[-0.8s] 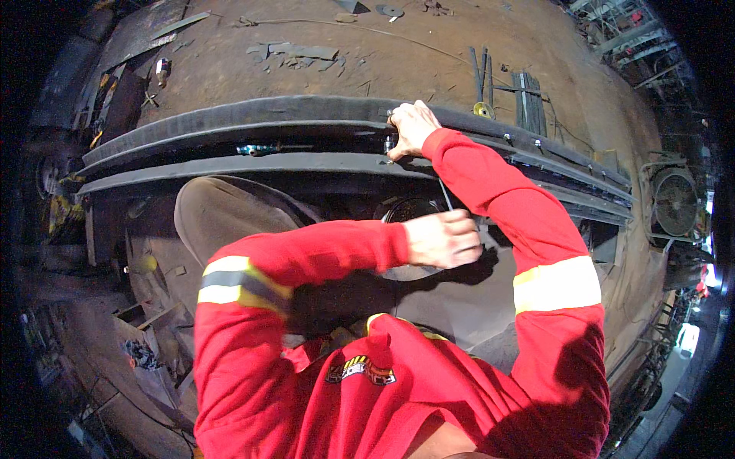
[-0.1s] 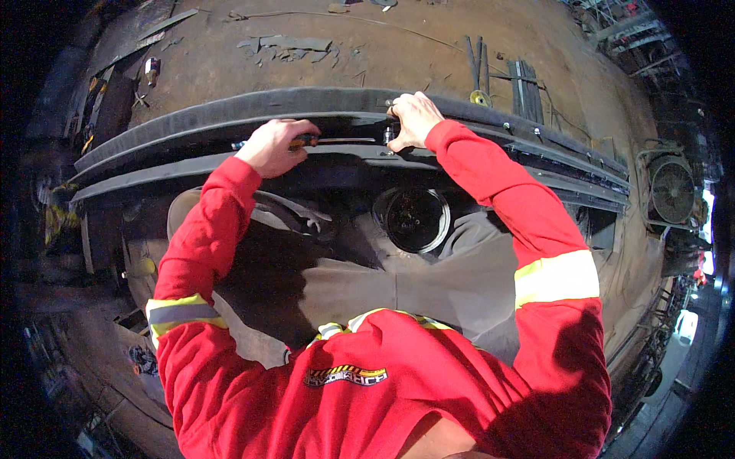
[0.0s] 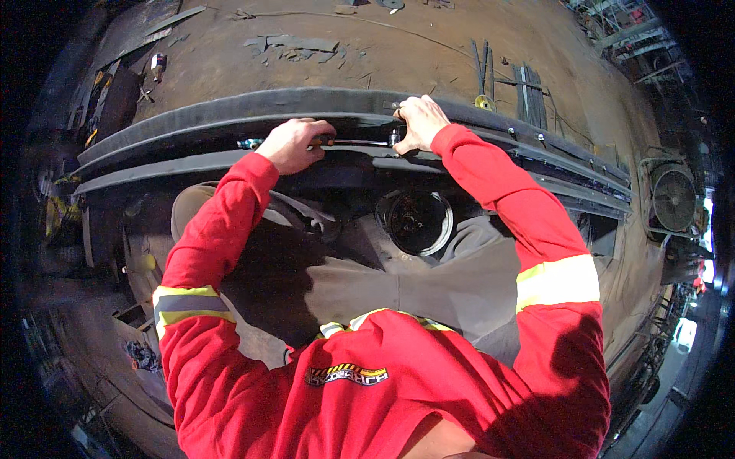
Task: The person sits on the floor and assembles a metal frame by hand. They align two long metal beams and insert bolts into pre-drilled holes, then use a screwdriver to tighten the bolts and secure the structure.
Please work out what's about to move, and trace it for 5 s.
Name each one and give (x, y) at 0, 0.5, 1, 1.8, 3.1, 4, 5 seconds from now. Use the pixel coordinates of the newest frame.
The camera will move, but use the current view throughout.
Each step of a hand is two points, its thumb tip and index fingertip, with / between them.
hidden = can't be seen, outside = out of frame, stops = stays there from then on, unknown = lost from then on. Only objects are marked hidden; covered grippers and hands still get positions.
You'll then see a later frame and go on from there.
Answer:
screwdriver with black and yellow handle: (340, 141) (342, 142) (357, 139) (421, 145) hidden hidden (342, 142)
left hand: (314, 150)/(330, 130) (320, 151)/(331, 132) (344, 140)/(346, 123) (478, 165)/(480, 155) (473, 165)/(475, 152) (382, 187)/(384, 174) (330, 148)/(327, 134)
right hand: (400, 146)/(400, 119) (398, 146)/(398, 120) (399, 147)/(398, 119) (384, 107)/(394, 122) (394, 145)/(402, 121) stops

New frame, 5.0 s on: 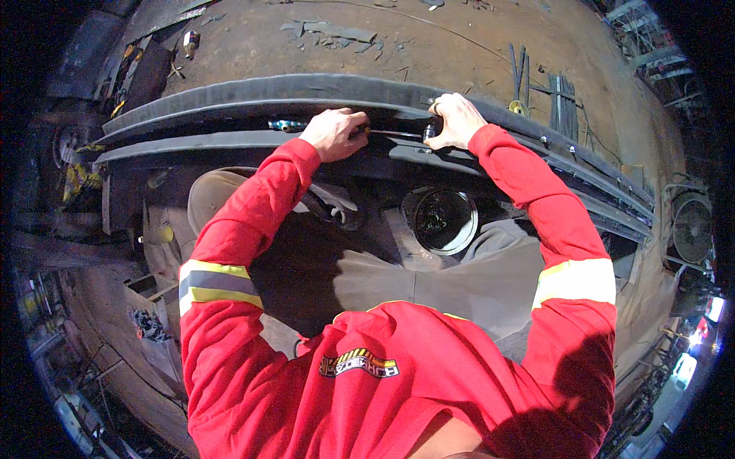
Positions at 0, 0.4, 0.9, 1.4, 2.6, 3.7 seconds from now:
screwdriver with black and yellow handle: (377, 132) (391, 131) (397, 131) (399, 132) hidden (475, 149)
left hand: (364, 136)/(363, 123) (383, 138)/(378, 128) (382, 138)/(384, 126) (385, 133)/(388, 122) (428, 110)/(412, 88) (527, 189)/(522, 165)
right hand: (431, 142)/(436, 118) (434, 141)/(437, 114) (438, 139)/(441, 112) (440, 142)/(444, 114) (435, 100)/(444, 114) (424, 109)/(448, 116)

